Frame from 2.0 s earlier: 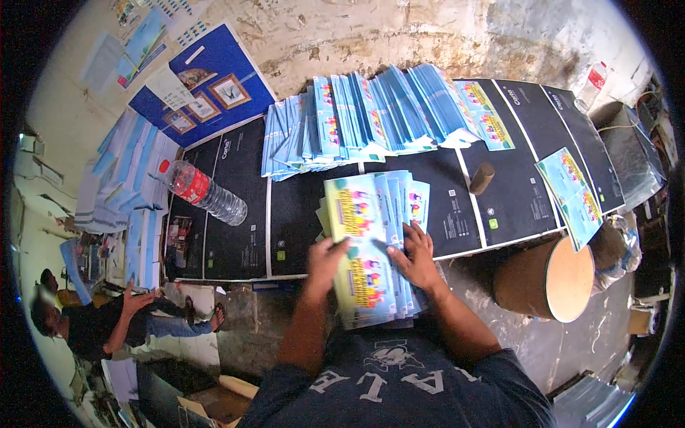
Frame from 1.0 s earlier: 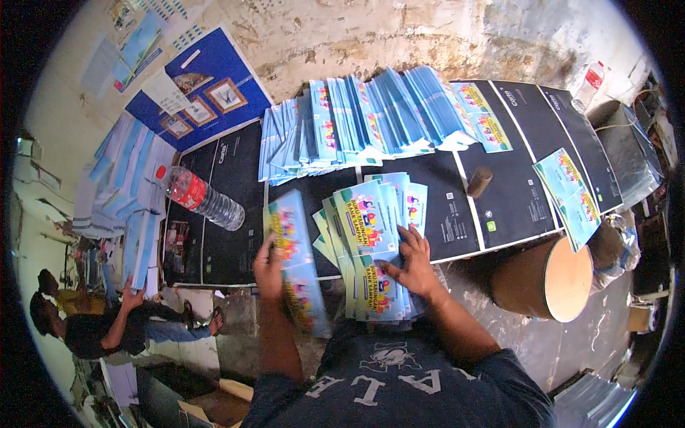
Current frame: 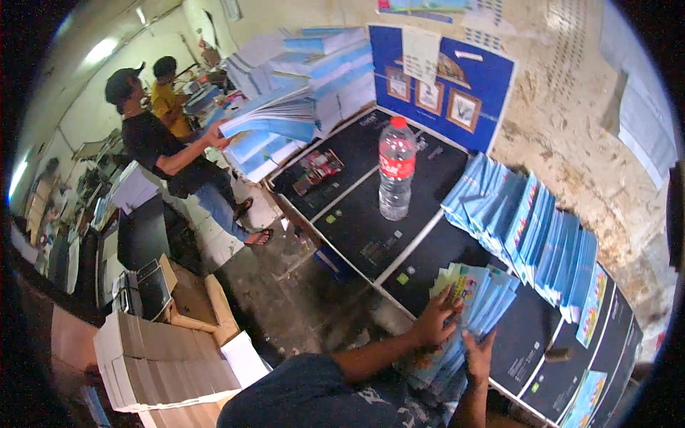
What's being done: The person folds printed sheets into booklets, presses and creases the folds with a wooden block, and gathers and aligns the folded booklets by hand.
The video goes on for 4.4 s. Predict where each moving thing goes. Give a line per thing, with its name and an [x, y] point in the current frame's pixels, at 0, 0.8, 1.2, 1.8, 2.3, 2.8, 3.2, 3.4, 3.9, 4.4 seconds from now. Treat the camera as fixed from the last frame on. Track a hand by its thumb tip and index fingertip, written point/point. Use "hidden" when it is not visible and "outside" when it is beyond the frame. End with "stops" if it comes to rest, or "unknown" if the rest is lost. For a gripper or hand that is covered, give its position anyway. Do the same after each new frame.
stack of folded blue booklets: [462, 326] [493, 292] [477, 310] [479, 311] [480, 318] [482, 314] [480, 314] [475, 311] [477, 310] [492, 319]
left hand: [455, 319]/[460, 298] [446, 289]/[430, 264] [468, 325]/[506, 289] [462, 311]/[491, 284] [461, 326]/[489, 297] [460, 326]/[487, 292] [455, 301]/[462, 286] [442, 297]/[448, 282] [431, 305]/[441, 251] [457, 302]/[460, 288]
right hand: [468, 335]/[494, 322] [484, 326]/[502, 299] [469, 337]/[489, 300] [493, 336]/[510, 304] [487, 351]/[507, 313] [467, 340]/[504, 301] [484, 329]/[493, 319] [485, 329]/[494, 319] [480, 338]/[499, 310] [482, 340]/[502, 310]

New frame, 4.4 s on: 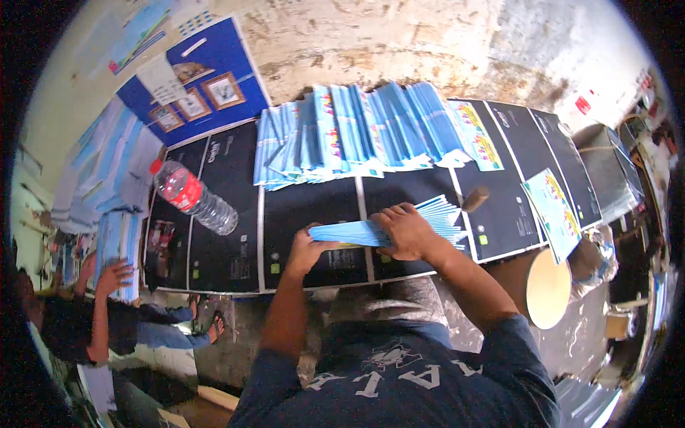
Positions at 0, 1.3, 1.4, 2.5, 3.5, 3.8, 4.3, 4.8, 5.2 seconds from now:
stack of folded blue booklets: [380, 230] [379, 236] [378, 242] [377, 231] [381, 233] [382, 234] [383, 233] [364, 248] [363, 248]
left hand: [336, 244]/[328, 231] [336, 260]/[328, 240] [335, 266]/[325, 248] [324, 249]/[314, 236] [337, 261]/[325, 242] [338, 252]/[329, 239] [333, 215]/[315, 198] [342, 205]/[328, 192] [344, 213]/[330, 199]
right hand: [389, 253]/[380, 215] [435, 243]/[444, 213] [461, 235]/[452, 209] [419, 245]/[407, 215] [427, 255]/[443, 221] [429, 247]/[441, 222] [427, 264]/[430, 247] [363, 240]/[353, 219] [326, 228]/[311, 190]

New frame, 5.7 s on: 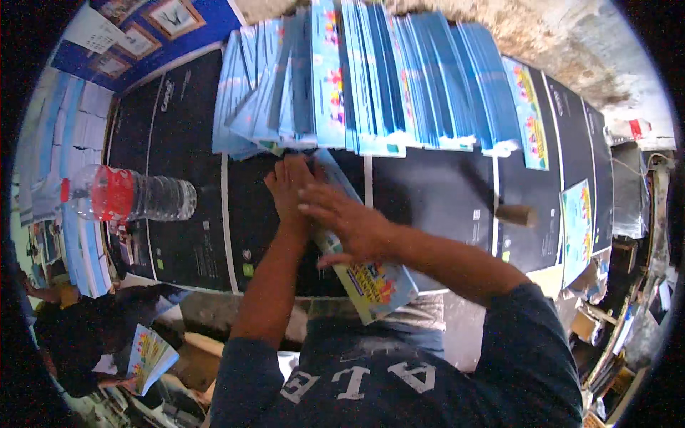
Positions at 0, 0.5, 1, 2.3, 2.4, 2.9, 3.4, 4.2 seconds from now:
stack of folded blue booklets: [353, 241] [346, 227] [337, 236] [377, 250] [372, 248] [383, 247] [383, 242] [549, 198]
left hand: [312, 167]/[299, 161] [315, 160]/[302, 157] [266, 203]/[255, 190] [300, 245]/[296, 228] [298, 241]/[293, 225] [304, 253]/[291, 212] [313, 265]/[292, 218] [533, 251]/[527, 208]
right hand: [323, 275]/[301, 214] [358, 305]/[350, 251] [386, 269]/[392, 240] [452, 275]/[457, 259] [452, 273]/[457, 257] [444, 273]/[472, 235] [440, 257]/[450, 237] [536, 241]/[540, 203]

